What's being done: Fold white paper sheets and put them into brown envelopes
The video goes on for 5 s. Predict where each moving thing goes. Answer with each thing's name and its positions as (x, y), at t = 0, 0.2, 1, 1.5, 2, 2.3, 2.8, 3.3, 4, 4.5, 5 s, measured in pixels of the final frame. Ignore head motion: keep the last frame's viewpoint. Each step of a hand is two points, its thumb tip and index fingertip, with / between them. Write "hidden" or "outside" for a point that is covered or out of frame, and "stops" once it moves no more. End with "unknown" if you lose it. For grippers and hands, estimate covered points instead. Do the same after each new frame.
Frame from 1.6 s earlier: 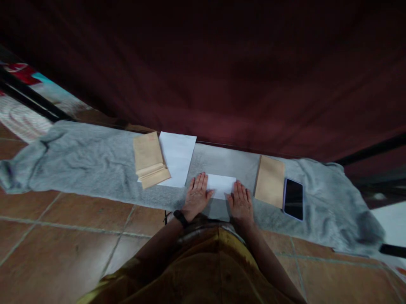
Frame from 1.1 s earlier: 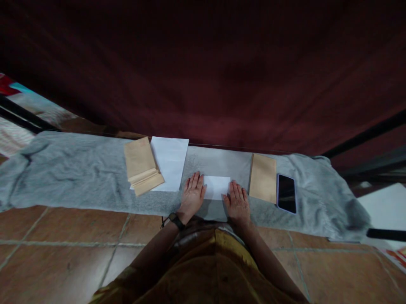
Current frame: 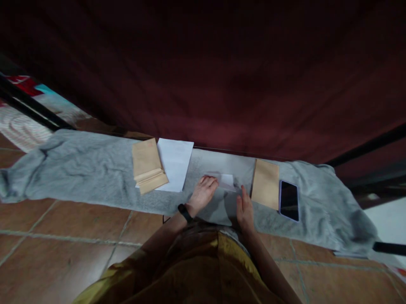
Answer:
folded white paper: (223, 182) (216, 186) (210, 186) (209, 188) (209, 186) (220, 180) stops
brown envelope: (147, 158) (147, 158) (147, 158) (146, 161) (150, 173) (185, 182) (192, 187) (193, 185) (204, 188) (206, 196) (208, 197)
left hand: (215, 188)/(220, 187) (213, 197)/(219, 196) (205, 199)/(207, 191) (144, 177)/(137, 178) (161, 183)/(157, 188) (202, 197)/(203, 201) (199, 193)/(200, 190) (205, 196)/(206, 193) (211, 206)/(211, 212) (216, 212)/(220, 186) (218, 216)/(220, 186)
right hand: (239, 200)/(241, 187) (238, 200)/(239, 187) (217, 195)/(220, 183) (217, 195)/(219, 184) (213, 193)/(214, 184) (204, 192)/(203, 186) (214, 196)/(212, 190) (218, 198)/(216, 187) (220, 195)/(216, 191) (225, 200)/(220, 195) (229, 200)/(228, 194)

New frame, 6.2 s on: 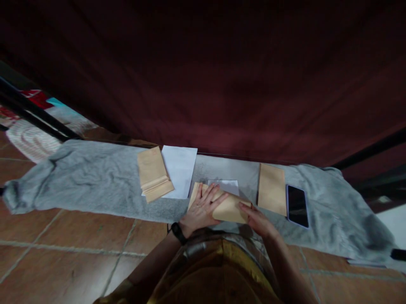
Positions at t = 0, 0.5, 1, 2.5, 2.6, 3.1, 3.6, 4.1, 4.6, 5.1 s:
folded white paper: (225, 187) (225, 187) hidden (239, 195) (240, 195) (238, 192) hidden hidden hidden hidden
brown envelope: (220, 204) (220, 207) (197, 199) (197, 201) (198, 201) (210, 200) (211, 200) (214, 194) (217, 185) (220, 183)
left hand: (222, 224)/(227, 195) (216, 221)/(224, 196) (197, 210)/(195, 186) (196, 215)/(195, 188) (196, 215)/(196, 188) (207, 214)/(209, 188) (208, 214)/(211, 188) (210, 208)/(208, 185) (221, 202)/(217, 195) (211, 196)/(210, 181)

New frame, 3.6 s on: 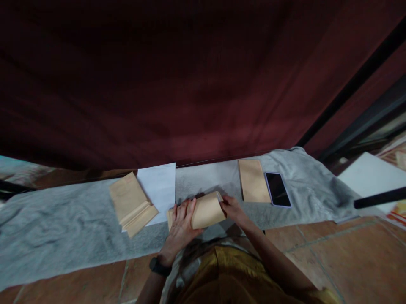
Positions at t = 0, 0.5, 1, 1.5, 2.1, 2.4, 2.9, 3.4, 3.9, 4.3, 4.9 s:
brown envelope: (199, 212) (200, 205) (200, 195) (205, 191) stops
left hand: (199, 227)/(194, 199) (200, 220)/(191, 198) (207, 211)/(204, 204) (199, 207)/(194, 192) (218, 201)/(219, 189) (213, 186)/(213, 175) (213, 187)/(213, 177) (216, 214)/(217, 200) (205, 213)/(209, 202) (200, 213)/(200, 200) (214, 181)/(211, 172)
right hand: (218, 203)/(217, 202) (219, 200)/(217, 202) (215, 207)/(213, 199) (224, 208)/(222, 201) (221, 209)/(217, 198) (221, 209)/(216, 199) (221, 209)/(216, 200) (220, 212)/(215, 204) (214, 214)/(207, 207) (215, 219)/(213, 203) (215, 217)/(213, 202)

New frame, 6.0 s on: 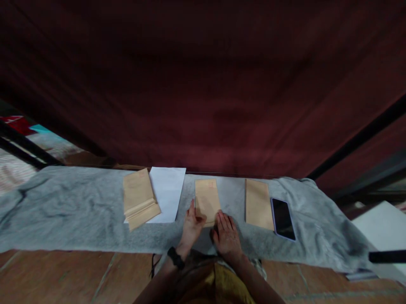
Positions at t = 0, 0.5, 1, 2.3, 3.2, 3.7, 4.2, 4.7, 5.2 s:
brown envelope: (207, 202) (216, 193) (213, 202) (211, 202) (212, 203) (211, 206) (211, 205) stops
left hand: (203, 217)/(195, 202) (215, 212)/(214, 203) (207, 221)/(207, 206) (223, 211)/(224, 199) (224, 245)/(227, 229) (226, 255)/(228, 233) (226, 259)/(229, 239) (216, 259)/(222, 237) (203, 237)/(209, 224)
right hand: (216, 230)/(216, 215) (222, 217)/(216, 212) unknown

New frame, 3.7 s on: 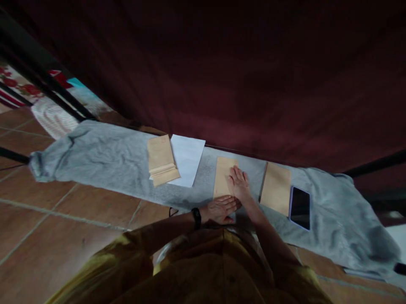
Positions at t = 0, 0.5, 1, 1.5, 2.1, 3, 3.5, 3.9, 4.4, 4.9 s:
brown envelope: (226, 181) (226, 180) (227, 179) (228, 178) (227, 178) (227, 177) (227, 178) (231, 167) (226, 176) (226, 178)
left hand: (234, 223)/(239, 207) (233, 226)/(239, 212) (225, 224)/(232, 209) (215, 205)/(222, 195) (237, 183)/(239, 172) (236, 189)/(239, 177) (228, 202)/(234, 194) (234, 186)/(238, 186) (221, 192)/(219, 196) (228, 185)/(230, 178)
right hand: (230, 178)/(231, 169) (235, 194)/(231, 183) (236, 208)/(232, 196) (237, 215)/(234, 201) (236, 212)/(233, 200) (238, 213)/(234, 200) (241, 210)/(241, 198) (243, 211)/(240, 198) (245, 212)/(242, 197) (236, 212)/(233, 200)

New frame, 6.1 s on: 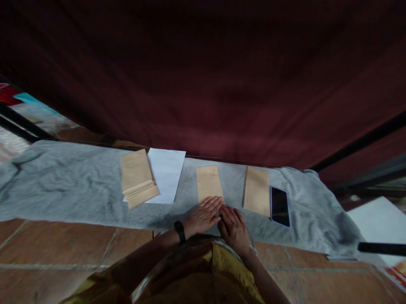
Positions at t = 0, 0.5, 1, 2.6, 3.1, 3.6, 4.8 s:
brown envelope: (210, 188) (210, 188) (208, 187) (258, 192) stops
white paper sheet: (165, 174) (165, 174) (165, 174) (165, 174) (164, 174) (164, 175) (214, 197)
left hand: (220, 218)/(223, 204) (207, 219)/(208, 203) (205, 199)/(199, 190) (200, 202)/(202, 199) (171, 199)/(174, 192) (175, 194)/(178, 193) (185, 197)/(192, 191)
right hand: (223, 223)/(219, 209) (224, 218)/(221, 206) (213, 215)/(218, 200) (249, 207)/(245, 211) (242, 211)/(240, 212) unknown

